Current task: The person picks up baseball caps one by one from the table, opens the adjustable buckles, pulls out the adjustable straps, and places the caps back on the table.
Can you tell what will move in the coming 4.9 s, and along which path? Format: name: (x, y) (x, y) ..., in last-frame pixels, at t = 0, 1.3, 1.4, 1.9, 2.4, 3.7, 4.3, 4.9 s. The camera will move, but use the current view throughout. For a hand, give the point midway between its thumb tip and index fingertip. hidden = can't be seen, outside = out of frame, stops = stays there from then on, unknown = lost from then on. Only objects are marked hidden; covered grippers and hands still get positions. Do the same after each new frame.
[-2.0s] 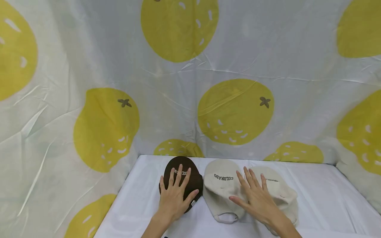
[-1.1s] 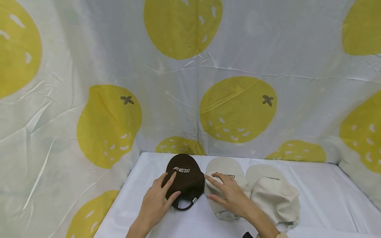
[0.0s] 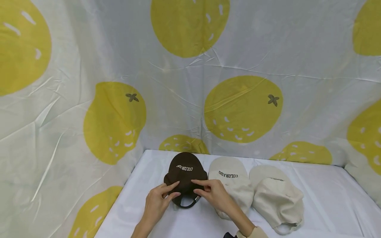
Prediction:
dark brown Colorado baseball cap: (186, 177) (186, 177) (186, 177) (186, 181) (189, 192) (200, 209) (200, 207) (202, 212)
left hand: (176, 189) (177, 188) (177, 188) (180, 186) (182, 186) (189, 191) (189, 187) (189, 190)
right hand: (188, 187) (187, 186) (187, 186) (190, 185) (194, 186) (205, 192) (214, 193) (221, 202)

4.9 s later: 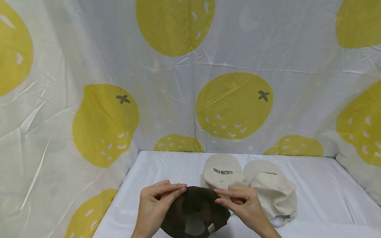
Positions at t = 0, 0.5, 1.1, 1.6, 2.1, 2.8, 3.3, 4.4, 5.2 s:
dark brown Colorado baseball cap: (195, 210) (194, 208) (190, 205) (188, 200) (187, 195) (190, 190) (188, 187) (188, 184) (188, 182)
left hand: (181, 189) (179, 186) (176, 183) (173, 179) (172, 175) (184, 192) (193, 206) (190, 199) (188, 196)
right hand: (213, 199) (213, 199) (209, 195) (208, 192) (205, 185) (206, 178) (207, 175) (207, 172) (211, 184)

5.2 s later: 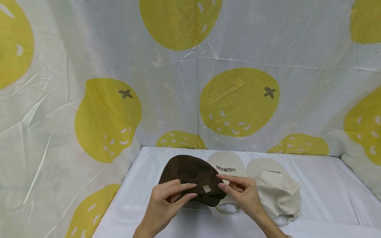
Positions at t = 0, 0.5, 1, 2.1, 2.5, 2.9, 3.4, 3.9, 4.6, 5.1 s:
left hand: (192, 194) (190, 192) (189, 190) (191, 187) (201, 182) (209, 178) (213, 180) (210, 180) (215, 175) (215, 176)
right hand: (215, 183) (213, 190) (213, 191) (219, 181) (219, 179) (218, 179) (219, 179) (219, 178) (218, 179) (215, 182)

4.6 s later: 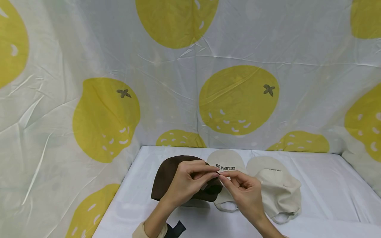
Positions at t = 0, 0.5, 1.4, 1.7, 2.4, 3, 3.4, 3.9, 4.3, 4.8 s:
dark brown Colorado baseball cap: (186, 180) (185, 180) (183, 181) (182, 181) stops
left hand: (214, 175) (213, 175) (210, 175) (209, 176) (208, 176) (202, 173) (198, 173) (199, 179) (202, 179) (203, 177)
right hand: (217, 178) (214, 181) (211, 181) (209, 183) (208, 184) (205, 182) (202, 184) stops

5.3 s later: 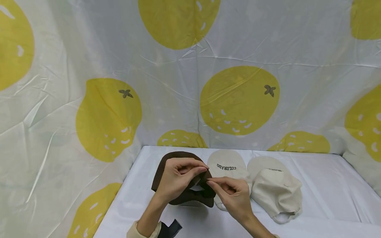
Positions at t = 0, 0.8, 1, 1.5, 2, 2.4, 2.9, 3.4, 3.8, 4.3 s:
left hand: (202, 171) (200, 169) (200, 172) (202, 178) (203, 177) (202, 177) (203, 180) (201, 176) (197, 172) (185, 162)

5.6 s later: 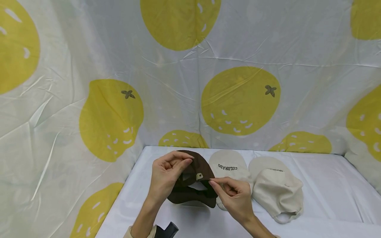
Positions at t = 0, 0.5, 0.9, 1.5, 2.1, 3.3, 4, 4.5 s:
left hand: (188, 161) (190, 165) (189, 172) (189, 180) (190, 181) (191, 175) stops

